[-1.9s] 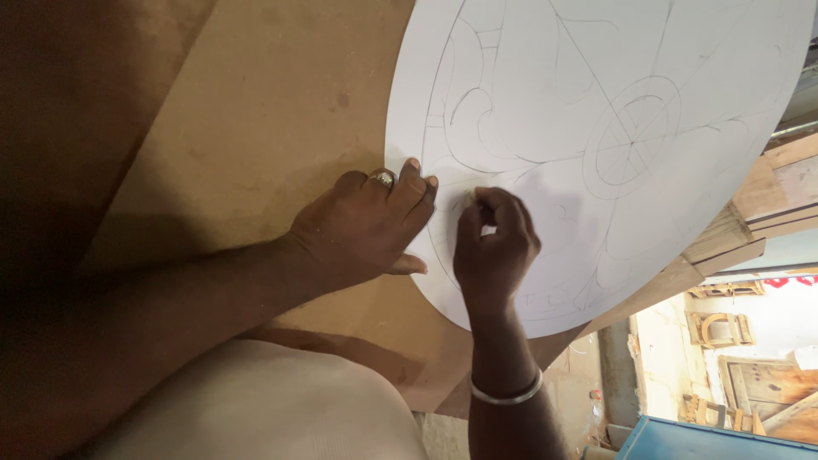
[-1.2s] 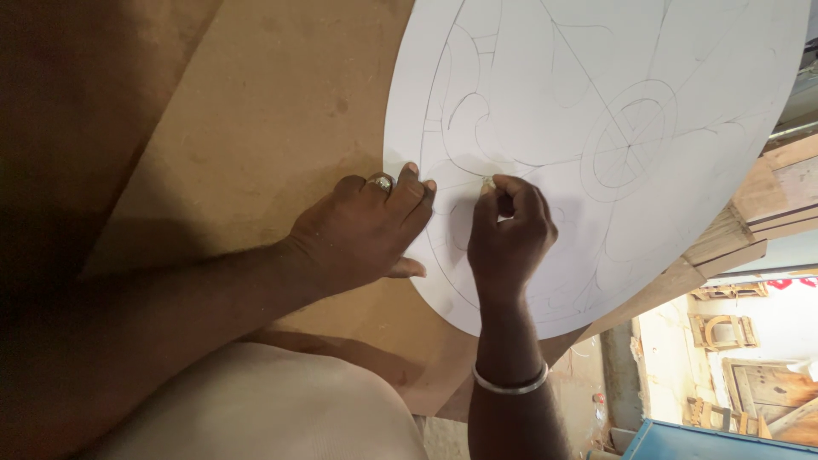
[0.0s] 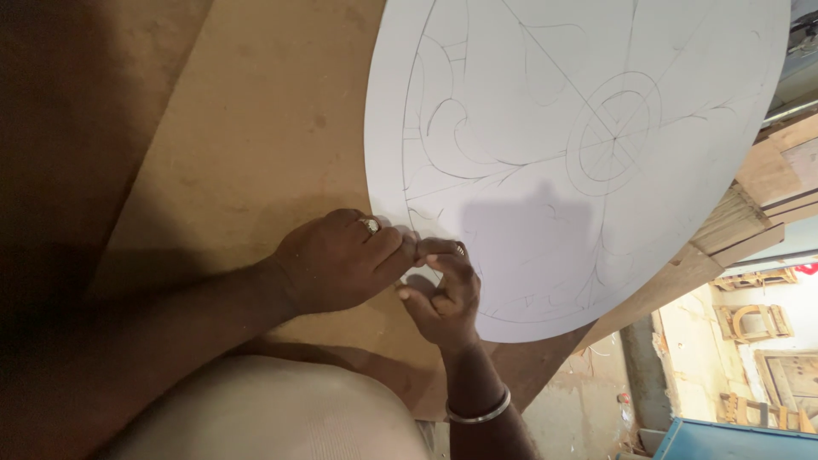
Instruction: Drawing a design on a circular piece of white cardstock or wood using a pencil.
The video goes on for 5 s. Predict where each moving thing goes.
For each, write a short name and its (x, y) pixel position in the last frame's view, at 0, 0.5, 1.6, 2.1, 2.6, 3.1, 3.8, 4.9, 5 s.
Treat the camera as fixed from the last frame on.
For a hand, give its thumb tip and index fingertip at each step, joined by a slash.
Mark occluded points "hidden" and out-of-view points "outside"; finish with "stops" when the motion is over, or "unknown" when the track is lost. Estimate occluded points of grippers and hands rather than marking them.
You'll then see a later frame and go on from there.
white circular sheet with pencil design: (613, 138) (613, 138) (580, 229) stops
red and black pencil: hidden hidden (403, 450) (442, 320) (448, 255) (440, 259) (438, 258) (446, 252) (453, 251)
left hand: (399, 257)/(400, 240) (394, 254)/(393, 242) (391, 229)/(383, 215) (392, 225)/(383, 209) (388, 221)/(381, 209) stops
right hand: (394, 286)/(428, 256) (382, 278)/(392, 271) (417, 447)/(419, 433) (431, 328)/(435, 334) (442, 254)/(445, 244) (433, 257)/(436, 250) (433, 257)/(436, 249) (440, 252)/(442, 242) (446, 250)/(448, 240)

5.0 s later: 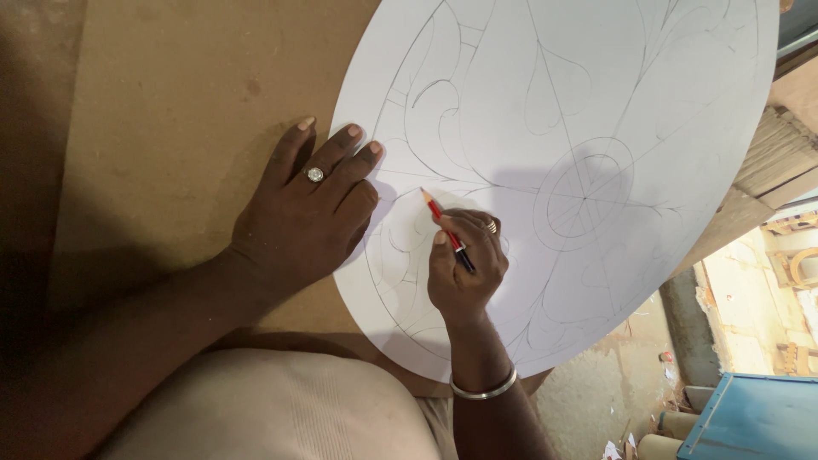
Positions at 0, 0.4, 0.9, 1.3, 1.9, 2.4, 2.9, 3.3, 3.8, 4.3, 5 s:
white circular sheet with pencil design: (584, 198) (584, 197) (584, 197) (586, 197) (588, 197) (587, 199) (615, 195) (597, 204) (597, 156) (534, 63) (523, 68)
red and black pencil: (447, 230) (440, 234) (451, 228) (467, 226) (468, 227) (439, 238) (441, 301) (448, 307) (446, 291) (496, 252) (380, 302)
left hand: (370, 203)/(360, 186) (368, 202)/(360, 186) (368, 200)/(359, 186) (368, 200)/(359, 189) (367, 200)/(359, 187) (369, 201)/(359, 188) (378, 205)/(372, 191) (328, 276)/(329, 254) (310, 336)/(330, 305) (313, 315)/(320, 293) (306, 298)/(312, 281)
right hand: (440, 229)/(442, 218) (437, 230)/(439, 220) (448, 225)/(449, 215) (458, 224)/(460, 214) (463, 224)/(466, 214) (442, 230)/(443, 223) (424, 308)/(425, 297) (419, 318)/(433, 294) (423, 306)/(430, 280) (472, 267)/(477, 247) (373, 323)/(365, 306)

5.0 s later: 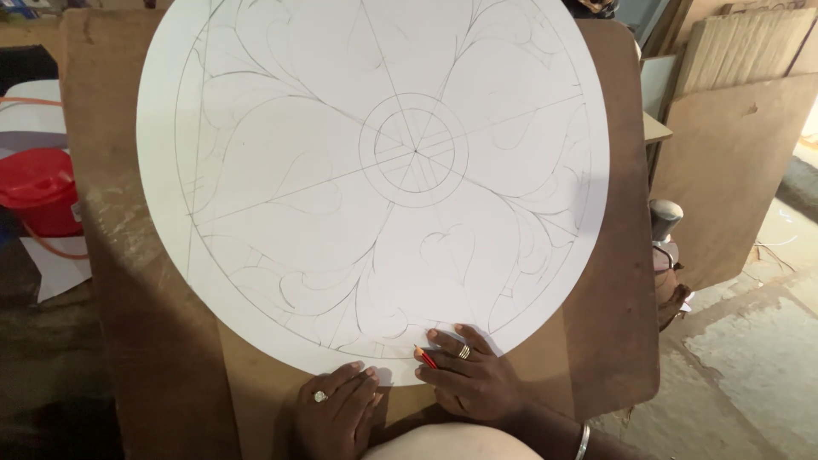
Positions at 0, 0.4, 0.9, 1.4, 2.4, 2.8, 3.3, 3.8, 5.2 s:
left hand: (375, 392)/(371, 378) (376, 393)/(371, 380) (376, 394)/(371, 380) (374, 396)/(371, 381) (372, 394)/(368, 380) (370, 396)/(369, 380) (372, 397)/(368, 385) (375, 399)/(368, 385) (371, 409)/(363, 389)

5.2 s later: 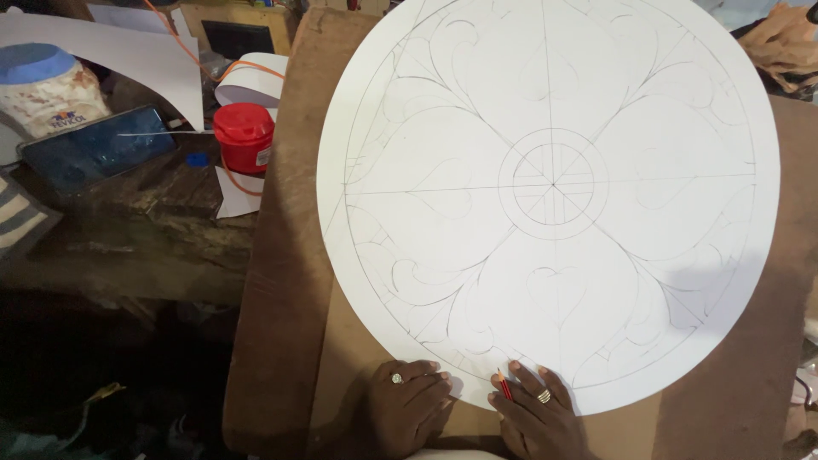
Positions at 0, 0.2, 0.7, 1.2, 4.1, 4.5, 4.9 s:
white circular sheet with pencil design: (553, 184) (551, 181) (552, 182) (560, 181) (578, 168) (648, 276) (641, 300)
red and black pencil: (507, 391) (507, 388) (533, 380) hidden (736, 226) (535, 368) (524, 380)
left hand: (445, 406)/(444, 384) (445, 405)/(444, 384) (447, 402)/(447, 383) (445, 402)/(447, 379) (446, 354)/(453, 338) (446, 316)/(442, 303) (445, 316)/(440, 305)
right hand: (504, 409)/(496, 399) (498, 406)/(495, 396) (519, 404)/(519, 388) (760, 318)/(752, 296) (706, 252)/(720, 224) (516, 388)/(517, 377) (505, 396)/(506, 387)

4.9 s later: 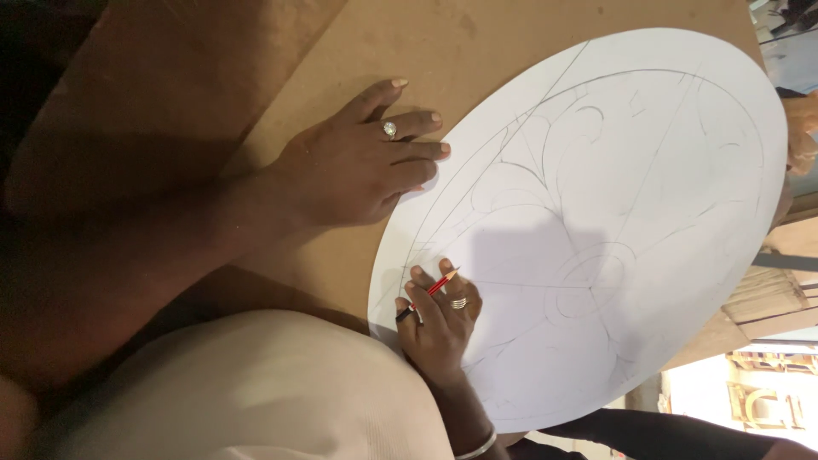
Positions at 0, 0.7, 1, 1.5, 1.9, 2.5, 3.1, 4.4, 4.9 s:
white circular sheet with pencil design: (591, 287) (590, 289) (591, 288) (594, 285) (593, 283) (586, 280) (594, 257) stops
red and black pencil: (431, 291) (430, 291) (430, 292) (434, 287) (433, 285) (442, 284) (442, 287) (402, 282) outside
left hand: (421, 190)/(426, 176) (369, 265)/(383, 241) (366, 268)/(391, 245) (369, 263)/(388, 244) (372, 262)/(396, 236) (356, 276)/(369, 268) (338, 298)/(331, 297) (411, 303)/(415, 291) outside
right hand: (402, 295)/(410, 288) (407, 289)/(411, 285) (408, 289)/(412, 285) (411, 285)/(413, 282) (411, 282)/(414, 279) (421, 288)/(422, 281) (427, 286)/(429, 281) (389, 262)/(393, 249) unknown

